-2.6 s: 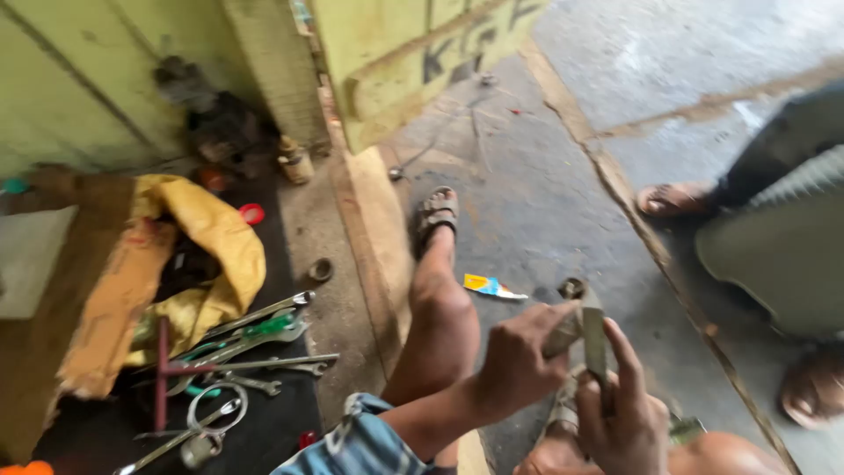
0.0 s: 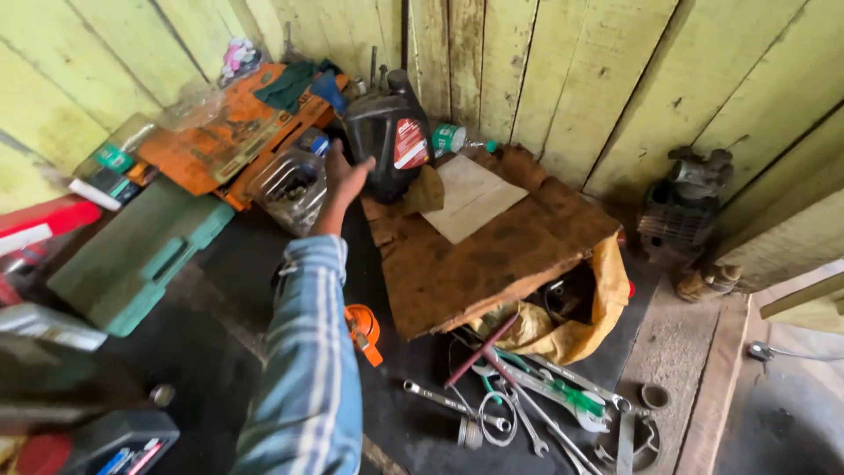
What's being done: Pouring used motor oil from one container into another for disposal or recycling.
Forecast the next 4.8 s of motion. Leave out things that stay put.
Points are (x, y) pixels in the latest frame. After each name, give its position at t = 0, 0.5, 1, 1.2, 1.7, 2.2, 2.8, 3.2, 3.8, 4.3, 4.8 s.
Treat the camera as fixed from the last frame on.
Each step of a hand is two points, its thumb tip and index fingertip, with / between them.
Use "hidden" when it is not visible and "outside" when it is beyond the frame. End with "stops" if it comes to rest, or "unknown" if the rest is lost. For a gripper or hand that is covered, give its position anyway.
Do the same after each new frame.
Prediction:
large black Eni oil jug: (386, 139) (395, 133) (781, 268) outside outside outside outside outside outside outside outside
black jug cap: (398, 79) (408, 80) outside outside hidden outside outside outside hidden hidden hidden
left hand: (370, 159)/(338, 138) (395, 134)/(373, 134) (699, 160)/(688, 159) outside outside outside outside outside outside outside outside

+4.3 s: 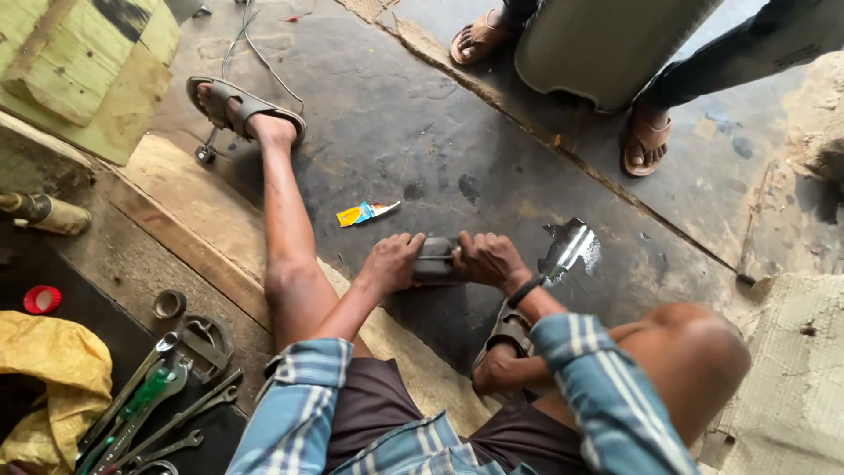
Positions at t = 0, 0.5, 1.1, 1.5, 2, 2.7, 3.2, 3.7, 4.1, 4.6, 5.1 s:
large black Eni oil jug: (438, 261) (442, 264) (435, 267) (437, 264) (422, 290) stops
black jug cap: hidden hidden hidden hidden (405, 214) (231, 268) (120, 303) stops
small grey Motul oil bottle: hidden hidden hidden hidden hidden hidden outside outside outside (521, 310) (518, 260)
red bottle cap: hidden hidden hidden hidden hidden hidden outside outside outside (510, 384) (526, 236)
left hand: (416, 273)/(421, 235) (411, 270)/(420, 234) (416, 277)/(418, 240) (418, 271)/(419, 240) (405, 252)/(380, 203) (183, 265)/(169, 258) outside outside outside (529, 359)/(491, 243) (514, 251)/(502, 173)
right hand: (459, 243)/(476, 239) (464, 264)/(476, 244) (462, 262)/(463, 255) (454, 258)/(477, 259) (405, 234)/(412, 199) (289, 266)/(282, 227) unknown

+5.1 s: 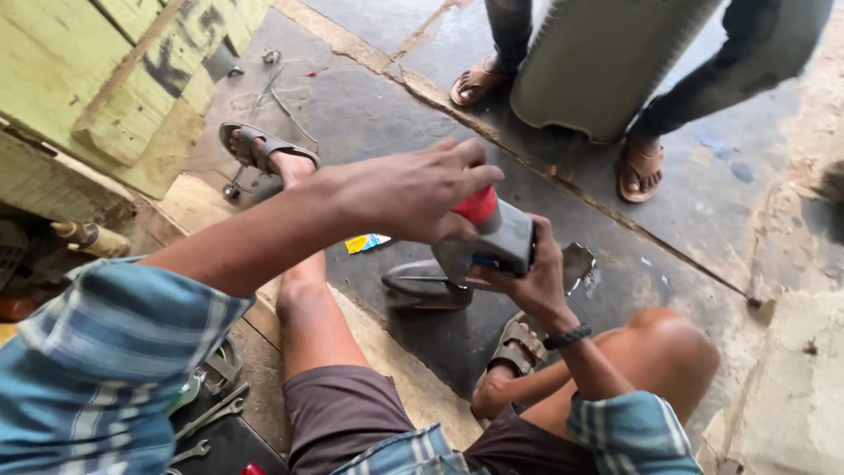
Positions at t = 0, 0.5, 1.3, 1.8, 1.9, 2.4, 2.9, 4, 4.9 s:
small grey Motul oil bottle: (491, 244) (496, 252) (495, 289) (488, 301) (480, 295) (486, 291) (486, 290) (514, 276) (510, 269)
red bottle cap: (476, 203) (474, 210) (479, 253) (471, 261) (457, 251) (467, 249) (453, 244) (364, 256) (365, 259)
left hand: (482, 231)/(473, 169) (500, 232)/(472, 186) (490, 288)/(473, 238) (482, 282)/(463, 259) (480, 274)/(451, 266) (489, 274)/(456, 251) (471, 264)/(440, 245) (354, 246)/(372, 270) (359, 247)/(375, 275)
right hand: (472, 269)/(512, 221) (477, 279)/(516, 231) (478, 319)/(506, 270) (475, 328)/(501, 283) (470, 327)/(497, 283) (476, 323)/(502, 282) (476, 320)/(505, 279) (524, 306)/(533, 256) (531, 292)/(514, 246)

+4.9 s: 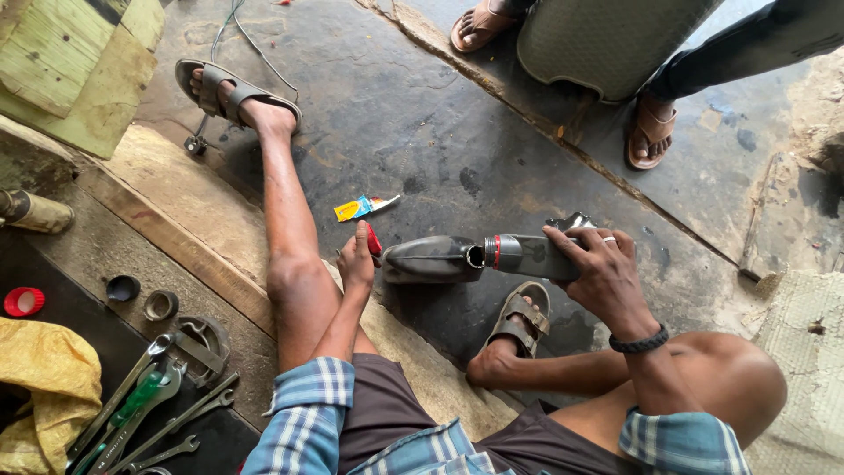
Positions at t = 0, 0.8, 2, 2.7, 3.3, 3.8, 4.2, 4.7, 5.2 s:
small grey Motul oil bottle: (538, 255) (538, 257) (545, 253) (544, 249) (544, 241) (547, 236) (553, 228) (561, 222) (566, 222)
right hand: (557, 279)/(544, 229) (564, 276)/(545, 231) (572, 275)/(543, 233) (567, 269)/(530, 227) (567, 249)/(519, 223) (568, 247)/(516, 226) (571, 242)/(511, 223) (578, 241)/(514, 223) (583, 244)/(517, 225)

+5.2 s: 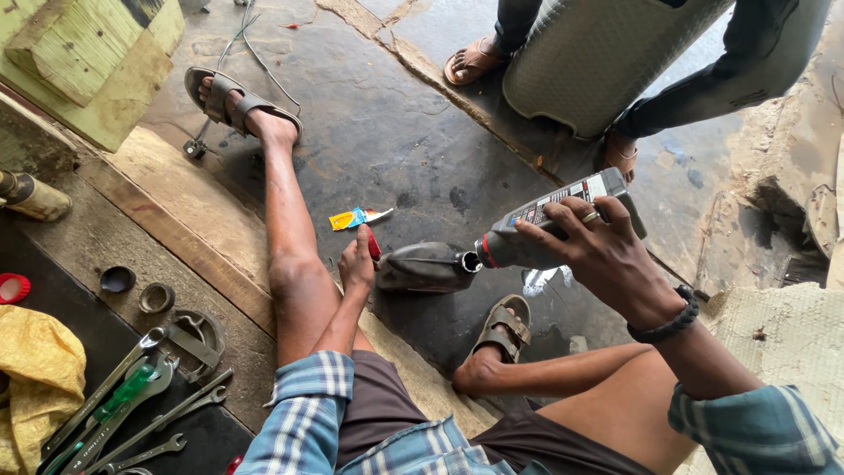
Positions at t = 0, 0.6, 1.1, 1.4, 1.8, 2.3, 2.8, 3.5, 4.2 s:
small grey Motul oil bottle: (559, 223) (523, 254) (519, 258) (524, 252) (515, 259) (510, 260) (503, 275) (489, 284) (504, 308)
red bottle cap: (372, 245) (371, 246) (427, 234) (503, 235) (514, 233) (516, 234) (503, 236) (485, 245) (497, 261)
left hand: (361, 226)/(373, 255) (359, 226)/(372, 254) (437, 244)/(418, 216) (520, 249)/(495, 204) (499, 256)/(538, 216) (514, 260)/(534, 212) (524, 265)/(529, 218) (474, 279)/(508, 225) (495, 303)/(523, 244)
right hand: (572, 243)/(517, 224) (542, 274)/(520, 232) (528, 285)/(544, 235) (526, 279)/(548, 229) (523, 285)/(544, 233) (523, 288)/(541, 234) (519, 296)/(532, 239) (513, 306)/(516, 243) (532, 318)/(507, 258)

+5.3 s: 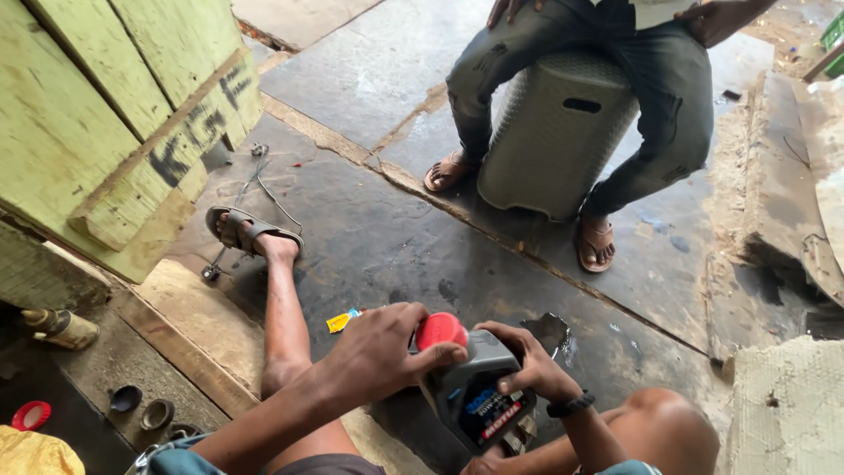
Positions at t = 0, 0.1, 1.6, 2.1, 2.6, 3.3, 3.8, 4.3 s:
large black Eni oil jug: (429, 367) (429, 367) (429, 367) (429, 367) (429, 367) (429, 367) (444, 340) (423, 153)
small grey Motul oil bottle: (477, 392) (475, 394) outside outside outside hidden hidden hidden

